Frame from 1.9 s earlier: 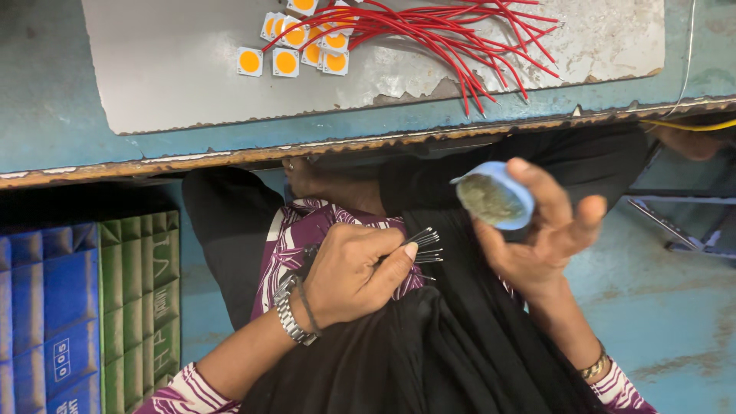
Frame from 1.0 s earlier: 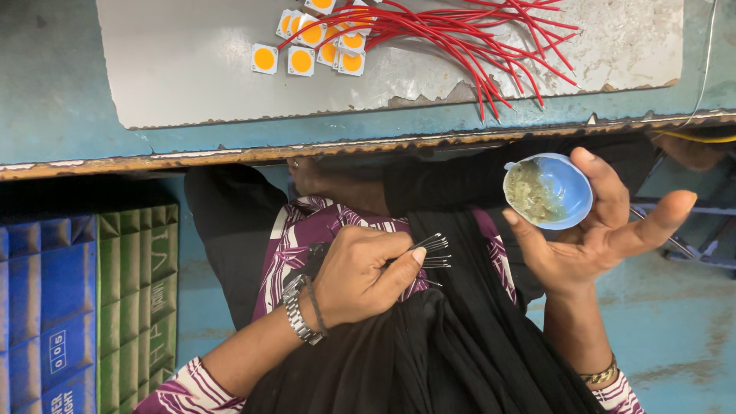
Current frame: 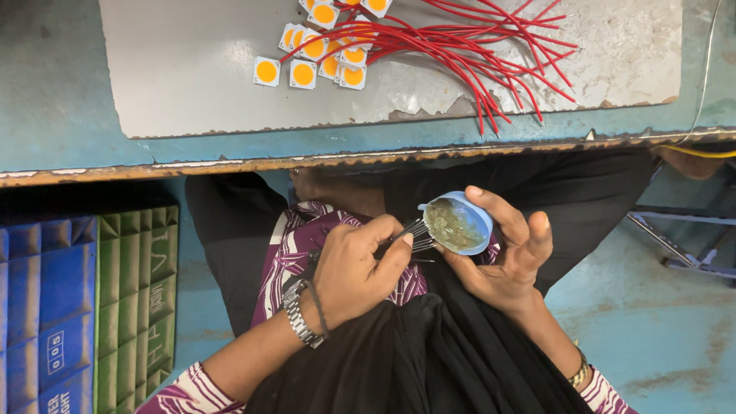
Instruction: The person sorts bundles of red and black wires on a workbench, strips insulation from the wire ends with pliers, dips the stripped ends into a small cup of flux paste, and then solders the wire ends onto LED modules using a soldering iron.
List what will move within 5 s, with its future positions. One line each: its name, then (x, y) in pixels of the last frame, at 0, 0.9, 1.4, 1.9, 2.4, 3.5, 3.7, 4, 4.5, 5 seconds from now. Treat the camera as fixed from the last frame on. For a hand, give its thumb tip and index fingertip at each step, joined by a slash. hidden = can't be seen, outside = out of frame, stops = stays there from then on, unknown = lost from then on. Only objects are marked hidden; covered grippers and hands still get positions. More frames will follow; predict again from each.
small blue cup of flux paste: (459, 223) (466, 221) (460, 225) (451, 228) (448, 234) (438, 237) (438, 237) (437, 237) (453, 225) (454, 223)
left hand: (406, 239)/(396, 249) (409, 243)/(394, 251) (405, 243)/(388, 249) (407, 242)/(386, 249) (406, 246)/(385, 254) (420, 252)/(410, 250) (420, 253)/(409, 252) (420, 251)/(407, 252) (414, 247)/(390, 258) (411, 248)/(397, 253)
right hand: (438, 240)/(543, 213) (444, 238)/(553, 214) (440, 241)/(545, 219) (436, 238)/(528, 236) (434, 237)/(523, 261) (435, 238)/(520, 264) (432, 239)/(520, 267) (432, 239)/(522, 266) (442, 231)/(539, 237) (441, 234)/(543, 231)

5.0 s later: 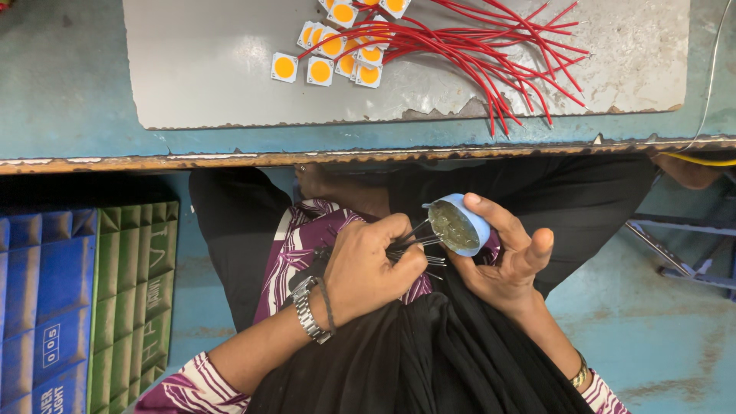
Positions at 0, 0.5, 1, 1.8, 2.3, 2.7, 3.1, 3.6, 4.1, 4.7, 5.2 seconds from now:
small blue cup of flux paste: (459, 224) (465, 220) (470, 214) (473, 212) (470, 212) (468, 213) (466, 214) (473, 212) (474, 212) (468, 216) (464, 222)
bunch of short black wires: (406, 245) (404, 243) (403, 240) (401, 239) (401, 238) (404, 241) (409, 245) (409, 246) (390, 234) (382, 230) (379, 227)
left hand: (416, 248)/(401, 252) (416, 247)/(404, 250) (413, 241)/(409, 237) (412, 243)/(409, 234) (410, 242)/(407, 234) (412, 242)/(407, 235) (413, 251)/(411, 236) (414, 251)/(412, 236) (406, 235)/(402, 229) (402, 231)/(398, 231) (407, 232)/(396, 239)
right hand: (444, 235)/(548, 233) (449, 239)/(567, 215) (455, 237)/(576, 194) (457, 239)/(582, 184) (455, 243)/(579, 183) (452, 244)/(574, 184) (451, 246)/(573, 185) (456, 243)/(582, 193) (457, 241)/(582, 188) (453, 242)/(570, 188) (449, 249)/(568, 195)

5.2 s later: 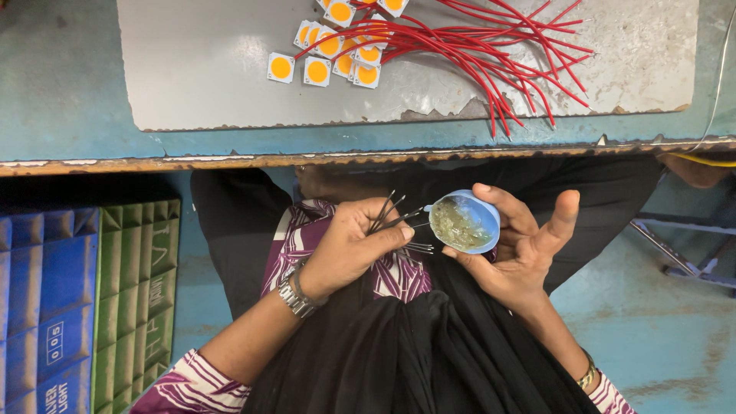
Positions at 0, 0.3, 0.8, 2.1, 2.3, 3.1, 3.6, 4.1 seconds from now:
left hand: (408, 232)/(396, 240) (406, 227)/(397, 235) (404, 227)/(398, 233) (400, 223)/(381, 234) (400, 226)/(386, 233) (393, 232)/(385, 235) (394, 236)/(390, 236) (397, 237)/(389, 241)
right hand: (450, 249)/(571, 196) (448, 251)/(567, 200) (451, 253)/(573, 203) (457, 240)/(573, 200) (457, 239)/(571, 200) (452, 239)/(566, 196) (443, 242)/(552, 204) (440, 243)/(548, 210)

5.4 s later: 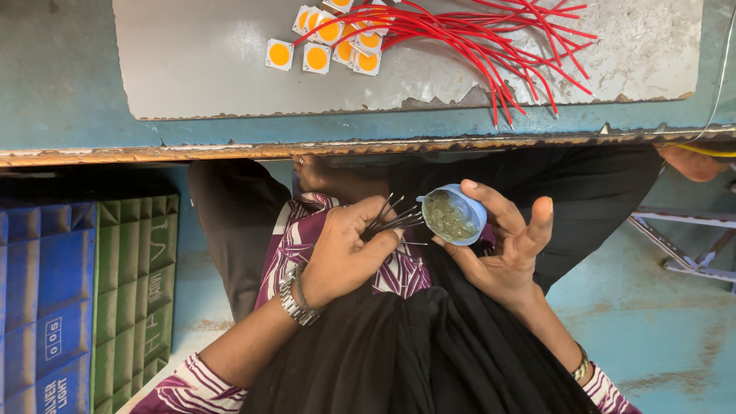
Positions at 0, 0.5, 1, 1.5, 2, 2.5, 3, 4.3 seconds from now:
small blue cup of flux paste: (453, 215) (455, 216) (454, 221) (449, 224) (442, 227) (442, 228) (452, 222) (448, 221)
bunch of short black wires: (378, 225) (377, 227) (381, 232) (389, 234) stops
right hand: (439, 236)/(547, 201) (439, 238)/(553, 206) (437, 241)/(554, 214) (435, 239)/(546, 221) (432, 238)/(529, 232) (435, 237)/(532, 228) (440, 233)/(546, 220) (436, 233)/(537, 216)

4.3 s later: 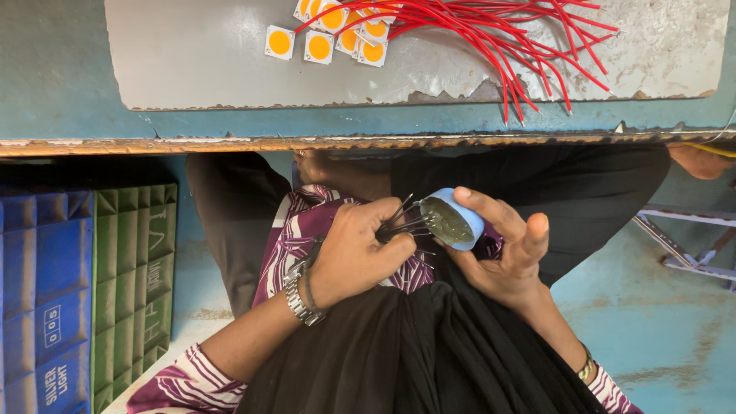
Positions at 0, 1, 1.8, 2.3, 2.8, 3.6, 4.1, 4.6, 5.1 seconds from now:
small blue cup of flux paste: (452, 219) (462, 210) (453, 217) (457, 211) (457, 213) (452, 215) (454, 212) (499, 209) outside
bunch of short black wires: (391, 229) (384, 214) (391, 220) (391, 220) (391, 218) (396, 220) (394, 220) (327, 206) (43, 40)
left hand: (406, 236)/(391, 237) (409, 221)/(401, 219) (414, 223)/(400, 235) (414, 223)/(401, 233) (418, 218)/(390, 227) (417, 220)/(393, 224) (417, 222)/(392, 226) (363, 221)/(343, 222) (109, 28)/(81, 63)
right hand: (439, 229)/(547, 216) (448, 234)/(564, 194) (440, 235)/(552, 202) (444, 229)/(553, 198) (445, 231)/(555, 200) (438, 235)/(545, 202) (440, 233)/(548, 199) (479, 238)/(636, 181) (696, 12)/outside

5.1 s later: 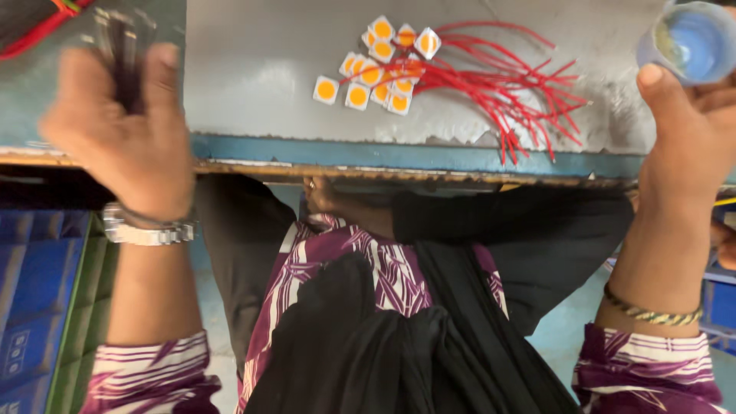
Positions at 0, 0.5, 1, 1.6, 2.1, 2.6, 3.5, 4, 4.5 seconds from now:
small blue cup of flux paste: (690, 44) (665, 37) (636, 28) stops
bunch of short black wires: (123, 75) (195, 109) (265, 78) (312, 79) (320, 123) (322, 140) (311, 138) (288, 126) (287, 128)
bunch of LED modules with red wires: (444, 80) (444, 80) (454, 75) (496, 75) (492, 86) stops
left hand: (178, 69)/(147, 94) (227, 81)/(215, 84) (295, 66)/(266, 78) (342, 84)/(336, 73) (351, 131)/(352, 109) (346, 147)/(362, 116) (344, 145)/(346, 125) (335, 158)/(348, 117) (330, 155)/(325, 136)
right hand: (641, 95)/(686, 55) (532, 81)/(568, 31) (387, 114)/(373, 81) (440, 112)/(429, 66) (396, 135)/(395, 116) (397, 145)/(390, 128) (573, 178)/(583, 167) outside outside

